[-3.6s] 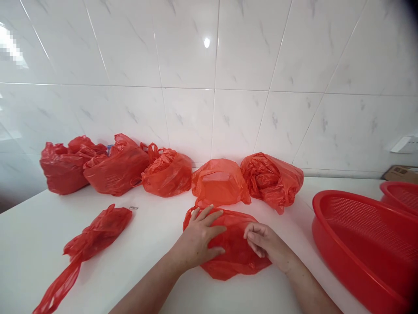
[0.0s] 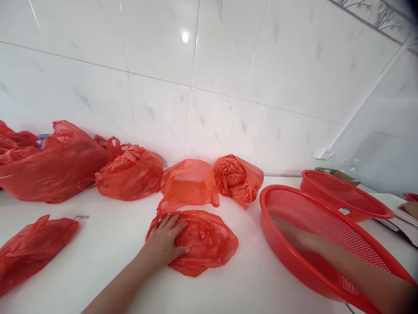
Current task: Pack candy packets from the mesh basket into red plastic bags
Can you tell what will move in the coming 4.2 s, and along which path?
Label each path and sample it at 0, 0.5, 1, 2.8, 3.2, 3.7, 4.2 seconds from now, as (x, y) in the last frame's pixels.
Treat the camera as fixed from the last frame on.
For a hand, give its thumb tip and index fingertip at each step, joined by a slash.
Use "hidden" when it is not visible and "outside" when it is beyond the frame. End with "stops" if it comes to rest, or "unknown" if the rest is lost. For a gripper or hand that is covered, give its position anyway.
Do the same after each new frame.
red and white candy packets: hidden hidden (264, 201) (192, 236) stops
red candy packet with gold lettering: hidden hidden hidden (282, 206) (210, 244) stops
left hand: (184, 248)/(187, 223) (170, 216)/(169, 209) (163, 214)/(159, 215) (165, 215)/(164, 215) (164, 215)/(164, 215) (165, 215)/(164, 215) (164, 212)/(162, 212)

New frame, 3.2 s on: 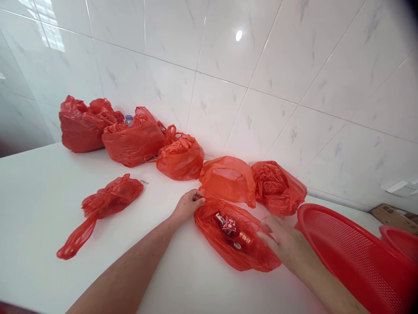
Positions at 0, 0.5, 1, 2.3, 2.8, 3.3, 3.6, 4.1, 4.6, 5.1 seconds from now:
red plastic bag: (236, 237) (235, 236) (236, 234) (239, 231) (255, 217) (275, 266) (269, 269) (244, 213) (225, 225) (228, 230)
left hand: (204, 199)/(203, 199) (205, 199)/(203, 199) (206, 196)/(203, 196) (219, 217)/(218, 207) (214, 196)/(217, 194) unknown
right hand: (262, 233)/(265, 235) (275, 249)/(264, 243) unknown

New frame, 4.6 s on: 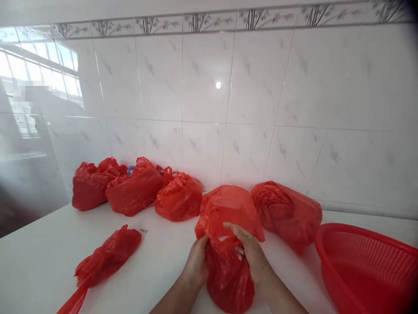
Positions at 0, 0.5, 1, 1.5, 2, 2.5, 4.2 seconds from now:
red plastic bag: (229, 272) (233, 275) (234, 274) (234, 276) (237, 277) (247, 270) hidden
red plastic bag: (230, 211) (230, 211) (230, 211) (230, 211) (230, 211) (230, 211) (245, 215)
left hand: (215, 232)/(219, 233) (228, 246)/(223, 236) (219, 240)/(223, 241) (221, 241)/(220, 233) (224, 253)/(228, 249) (239, 273)/(251, 280) unknown
right hand: (236, 226)/(226, 230) (229, 237)/(230, 251) (237, 235)/(230, 244) (230, 253)/(228, 239) (236, 247)/(231, 240) unknown

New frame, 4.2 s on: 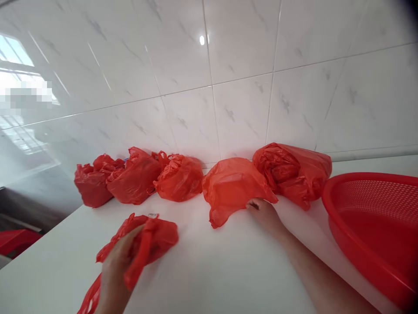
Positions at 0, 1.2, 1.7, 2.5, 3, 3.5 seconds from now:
red plastic bag: (235, 188) (246, 213) (264, 223) (257, 231) (253, 244) (247, 239)
right hand: (250, 206)/(248, 210) (230, 242)/(231, 249) (243, 219)/(260, 231) unknown

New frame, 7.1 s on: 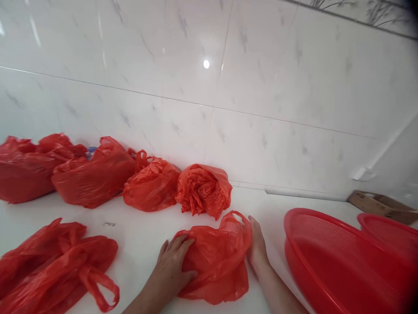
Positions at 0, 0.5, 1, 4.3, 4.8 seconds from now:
red mesh basket: (346, 266) (346, 266) hidden (337, 229) (337, 229)
left hand: (187, 273)/(193, 241) (186, 267)/(193, 240) (187, 267)/(192, 240) (182, 236)/(178, 225) (180, 241)/(176, 228)

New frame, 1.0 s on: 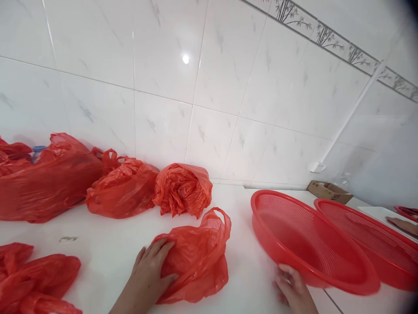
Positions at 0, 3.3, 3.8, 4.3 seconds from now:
red plastic bag: (194, 260) (190, 262) (193, 261) (198, 269)
left hand: (167, 272)/(173, 244) (160, 241)/(156, 230) (158, 246)/(154, 233) (160, 259)/(161, 233)

